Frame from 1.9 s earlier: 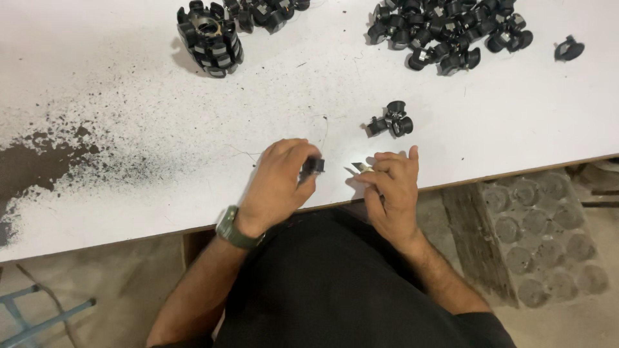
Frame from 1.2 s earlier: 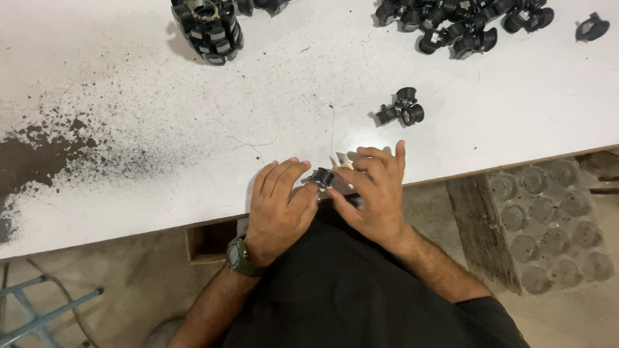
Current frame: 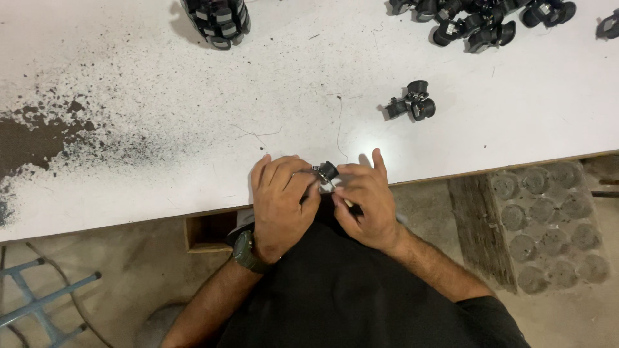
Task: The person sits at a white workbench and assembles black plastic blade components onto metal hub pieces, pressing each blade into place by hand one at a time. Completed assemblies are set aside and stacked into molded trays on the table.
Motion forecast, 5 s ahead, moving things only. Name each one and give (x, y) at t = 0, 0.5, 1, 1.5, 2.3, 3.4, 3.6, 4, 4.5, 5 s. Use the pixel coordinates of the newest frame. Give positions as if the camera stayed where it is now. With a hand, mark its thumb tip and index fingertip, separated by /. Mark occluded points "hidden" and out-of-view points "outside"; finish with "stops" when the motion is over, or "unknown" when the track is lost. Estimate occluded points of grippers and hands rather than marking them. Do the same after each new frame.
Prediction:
small blade with taped handle: (338, 182) (345, 174) (352, 167) (346, 156) (350, 167) (380, 162) (361, 140) (372, 49) (281, 233) (386, 154)
small black plastic coil piece: (326, 172) (325, 172) (326, 171) (324, 175) (328, 175) (377, 142) hidden hidden hidden hidden
bunch of small black plastic coil pieces: (411, 102) (411, 102) (411, 102) (411, 102) (411, 102) (411, 102) (420, 99) outside hidden hidden
metal hub with black blades: (213, 6) (213, 6) (213, 6) (213, 6) (213, 6) (213, 6) (213, 6) (213, 6) outside (234, 100)
metal hub with black blades: (220, 24) (220, 24) (220, 24) (220, 24) (220, 24) (220, 24) (220, 24) (220, 24) (220, 24) (249, 108)
metal hub with black blades: (223, 40) (223, 40) (223, 40) (223, 40) (223, 40) (223, 40) (223, 40) (223, 40) (223, 40) (255, 119)
left hand: (315, 184)/(313, 180) (313, 188)/(315, 181) (312, 178)/(307, 161) (303, 181)/(304, 178) (312, 182)/(307, 179) (338, 186)/(334, 184) (291, 192)/(290, 190) (158, 205)/(125, 189) outside (260, 134)/(225, 50)
right hand: (335, 196)/(339, 195) (335, 192)/(334, 192) (328, 186)/(334, 162) (326, 188)/(334, 169) (341, 189)/(344, 176) (381, 165)/(387, 157) (362, 146)/(364, 125) (364, 42)/(369, 30) (282, 242)/(286, 236) (387, 162)/(385, 160)

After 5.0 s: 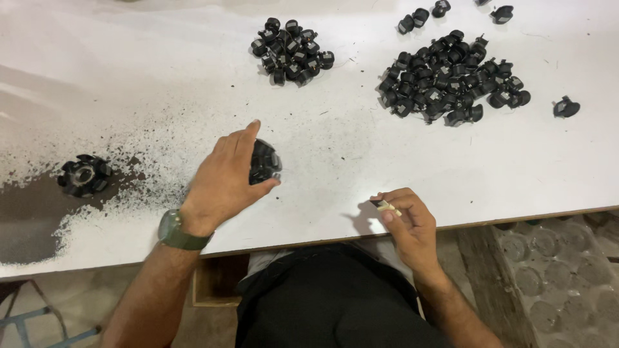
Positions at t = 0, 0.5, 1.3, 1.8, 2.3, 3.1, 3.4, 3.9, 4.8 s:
small blade with taped handle: (385, 206) (390, 214) (361, 230) (355, 227) (359, 228) (361, 221) (359, 220) (353, 229) (355, 225)
metal hub with black blades: (258, 159) (331, 221) (332, 218) (331, 217) (334, 217) (333, 218) (331, 217) (338, 222) (342, 218)
metal hub with black blades: (270, 164) (237, 167) stops
metal hub with black blades: (274, 173) (249, 171) stops
left hand: (277, 186)/(255, 121) (344, 251)/(343, 182) (334, 221)/(330, 211) (338, 222)/(334, 215) (337, 219)/(331, 215) (333, 210)/(332, 197) (326, 220)/(326, 208) (328, 215)/(327, 205) (314, 244)/(312, 237)
right hand: (387, 213)/(384, 211) (388, 221)/(401, 212) (351, 230)/(353, 219) (350, 227)/(349, 218) (353, 227)/(353, 218) (353, 217)/(358, 209) (351, 218)/(355, 212) (345, 230)/(347, 221) (352, 225)/(353, 218)

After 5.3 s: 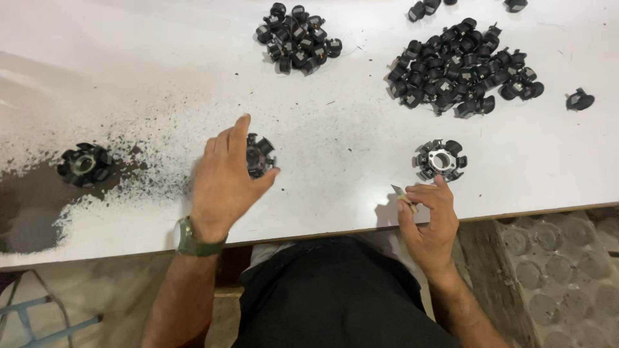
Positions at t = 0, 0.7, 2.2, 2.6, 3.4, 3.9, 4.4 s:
small blade with taped handle: (404, 198) (359, 213) (353, 213) (357, 208) (355, 220) (361, 225) (362, 221)
metal hub with black blades: (253, 155) (334, 207) (332, 206) (331, 207) (338, 211) (343, 215) (347, 212)
left hand: (277, 174)/(244, 119) (335, 211)/(329, 194) (332, 205)/(327, 201) (329, 206)/(324, 187) (328, 208)/(326, 196) (330, 218)/(330, 204) (335, 218)/(336, 208)
right hand: (402, 202)/(412, 196) (354, 216)/(359, 206) (347, 213)/(347, 205) (351, 205)/(354, 199) (344, 220)/(347, 211) (351, 223)/(353, 215) (351, 219)/(353, 211)

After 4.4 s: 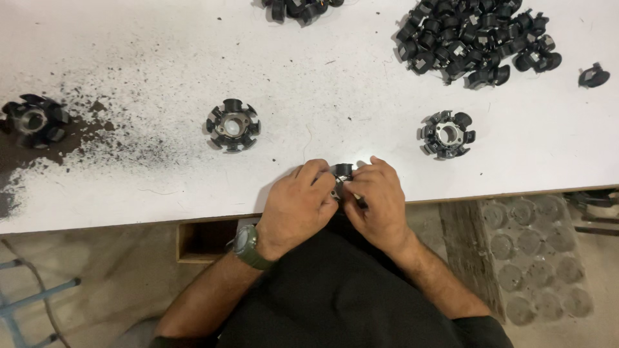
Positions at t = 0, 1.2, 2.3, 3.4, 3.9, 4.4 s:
small blade with taped handle: (356, 196) (341, 189) (340, 186) (344, 176) (342, 188) (338, 189)
metal hub with black blades: (341, 187) (490, 114) stops
metal hub with black blades: (232, 126) (316, 176) (318, 177) (316, 175) (323, 181) (327, 184)
left hand: (329, 192)/(330, 182) (318, 178)/(311, 172) (317, 177)/(313, 173) (307, 166)/(307, 157) (312, 173)/(312, 160) (311, 182)/(313, 173)
right hand: (344, 193)/(348, 186) (335, 189)/(338, 178) (336, 185)/(333, 177) (335, 177)/(338, 168) (333, 188)/(335, 178) (329, 188)/(332, 179)

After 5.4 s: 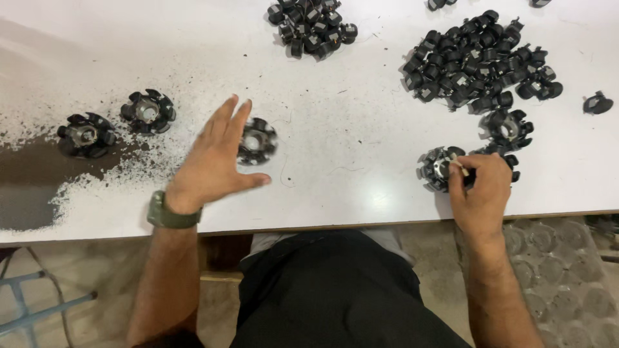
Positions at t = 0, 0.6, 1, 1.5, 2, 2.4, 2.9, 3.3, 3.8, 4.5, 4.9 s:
small blade with taped handle: (461, 169) (429, 184) (374, 197) (355, 208) (355, 213) (354, 207) (352, 209) (360, 202) (356, 195) (354, 212) (346, 206)
metal hub with black blades: (443, 169) (465, 164) stops
metal hub with black blades: (253, 142) (330, 195) (330, 194) (331, 200) (330, 200) (332, 200) (331, 199) (330, 201) (334, 202) (336, 206) (339, 207)
left hand: (266, 176)/(243, 97) (344, 208)/(326, 182) (324, 195)/(320, 177) (331, 203)/(327, 193) (327, 203)/(327, 194) (332, 199)/(328, 196) (331, 200)/(327, 197) (324, 192)/(324, 176) (328, 198)/(330, 187) (322, 199)/(324, 188) (329, 206)/(329, 197)
right hand: (453, 167)/(463, 162) (427, 189)/(438, 186) (372, 202)/(381, 195) (349, 213)/(352, 199) (346, 209)/(348, 200) (347, 209)/(348, 198) (347, 208)/(347, 201) (352, 200)/(356, 192) (349, 196)/(350, 186) (344, 211)/(347, 201) (342, 212)/(344, 203)

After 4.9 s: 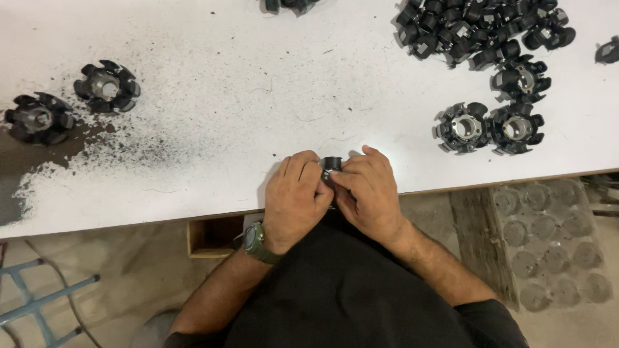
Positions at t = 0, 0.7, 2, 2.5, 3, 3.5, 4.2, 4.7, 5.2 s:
small blade with taped handle: (338, 180) (411, 156) (361, 175) (355, 180) (358, 178) (353, 177) (357, 170) (354, 170) (352, 180)
metal hub with black blades: (330, 182) (415, 94) stops
metal hub with black blades: (106, 87) (175, 110) (329, 171) (329, 173) (329, 172) (328, 172) (327, 172) (325, 172) (332, 177)
left hand: (320, 181)/(319, 172) (204, 122)/(141, 53) (336, 176)/(322, 164) (329, 173)/(327, 163) (332, 170)/(327, 166) (329, 169)/(324, 165) (323, 164)/(317, 155) (315, 167)/(317, 156) (323, 167)/(323, 156)
right hand: (334, 186)/(335, 177) (404, 154)/(411, 146) (353, 176)/(360, 167) (346, 178)/(349, 170) (349, 178)/(352, 168) (345, 176)/(346, 167) (348, 169)/(351, 161) (344, 170)/(349, 160) (344, 182)/(346, 170)

